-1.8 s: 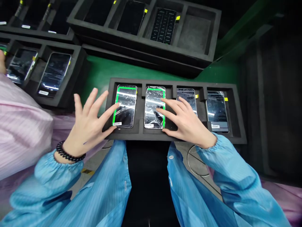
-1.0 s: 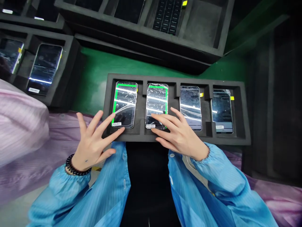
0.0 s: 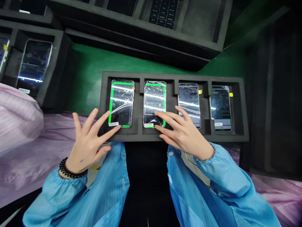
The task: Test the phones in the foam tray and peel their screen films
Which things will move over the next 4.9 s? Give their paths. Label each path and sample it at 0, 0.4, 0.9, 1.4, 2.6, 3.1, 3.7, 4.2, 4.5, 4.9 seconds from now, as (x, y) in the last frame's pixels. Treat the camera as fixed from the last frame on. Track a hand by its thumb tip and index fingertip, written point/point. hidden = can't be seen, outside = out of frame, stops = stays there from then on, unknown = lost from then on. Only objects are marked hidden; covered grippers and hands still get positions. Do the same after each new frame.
left hand: (111, 147)/(121, 126) (104, 143)/(113, 127) (106, 142)/(113, 126) (124, 151)/(130, 126) (127, 97)/(131, 85) (131, 96)/(135, 85) (131, 109)/(133, 96) (129, 127)/(133, 112) (132, 108)/(134, 94) (133, 119)/(135, 104)
right hand: (161, 134)/(157, 128) (170, 133)/(165, 128) (171, 132)/(165, 128) (169, 132)/(165, 128) (148, 93)/(148, 88) (147, 92)/(147, 87) (146, 103)/(146, 97) (148, 122)/(145, 115) (146, 112)/(145, 106) (146, 120)/(145, 111)

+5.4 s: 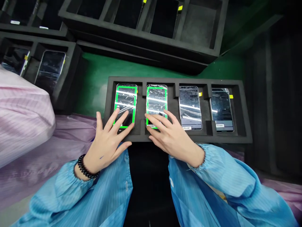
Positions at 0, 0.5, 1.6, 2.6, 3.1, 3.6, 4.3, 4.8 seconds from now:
left hand: (130, 140)/(135, 124) (119, 130)/(130, 120) (103, 100)/(107, 84) (115, 114)/(115, 97) stops
right hand: (150, 135)/(148, 128) (156, 123)/(152, 121) (194, 109)/(185, 105) (158, 134)/(154, 130) (152, 133)/(151, 131) (161, 110)/(158, 108) (167, 99)/(166, 90) (169, 96)/(167, 88)

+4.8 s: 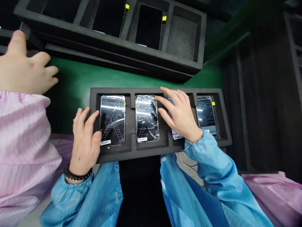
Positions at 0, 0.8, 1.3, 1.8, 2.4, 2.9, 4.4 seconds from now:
left hand: (99, 131)/(97, 111) (101, 127)/(99, 107) (101, 127)/(99, 107) (101, 127)/(99, 107) (100, 127)/(99, 107) (100, 127)/(100, 108) (100, 123)/(98, 104)
right hand: (158, 108)/(156, 98) (154, 111)/(152, 102) (152, 118)/(150, 110) (147, 133)/(144, 125) (143, 138)/(139, 133) (139, 104)/(137, 97) (158, 141)/(153, 134)

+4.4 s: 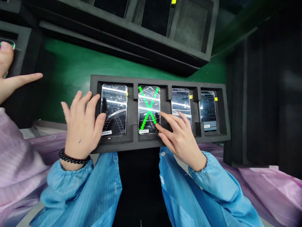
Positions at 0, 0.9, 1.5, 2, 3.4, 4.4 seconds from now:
left hand: (102, 113)/(99, 93) (87, 10)/(94, 11) (80, 3)/(94, 9) (76, 8)/(93, 9) (80, 7)/(93, 8) (81, 2)/(89, 2)
right hand: (160, 133)/(155, 127) (125, 91)/(126, 89) (117, 107)/(119, 102) (107, 127)/(109, 121) (111, 111)/(112, 107) (145, 112)/(136, 109)

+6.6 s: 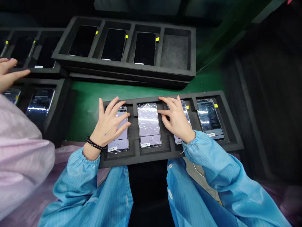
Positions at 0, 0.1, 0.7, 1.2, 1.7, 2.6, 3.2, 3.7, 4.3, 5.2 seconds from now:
left hand: (130, 123)/(129, 117) (129, 123)/(129, 117) (130, 120)/(129, 119) (128, 121)/(129, 122) (126, 128)/(129, 126) (112, 139)/(117, 125) (118, 125)/(122, 112) (120, 127)/(123, 113) (98, 149)/(105, 126) (105, 173)/(104, 149)
right hand: (164, 114)/(156, 114) (165, 114)/(156, 115) (165, 115)/(156, 117) (166, 118)/(156, 120) (168, 123)/(156, 124) (150, 134)/(147, 123) (156, 114)/(154, 112) (156, 115)/(154, 110) (165, 124)/(158, 117) (149, 156)/(143, 142)

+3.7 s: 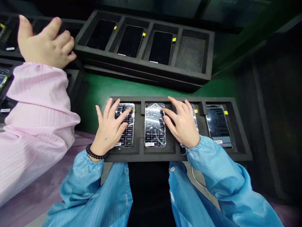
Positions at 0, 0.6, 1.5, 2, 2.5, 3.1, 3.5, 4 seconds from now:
left hand: (127, 123)/(131, 110) (106, 141)/(114, 120) (108, 167)/(110, 142) (109, 165)/(113, 142) (109, 166)/(112, 142) (106, 166)/(108, 142) (105, 156)/(106, 131) (113, 142)/(112, 123)
right hand: (165, 115)/(162, 111) (174, 125)/(167, 117) (153, 156)/(149, 141) (153, 156)/(148, 141) (153, 156)/(147, 140) (153, 156)/(146, 140) (174, 134)/(170, 120) unknown

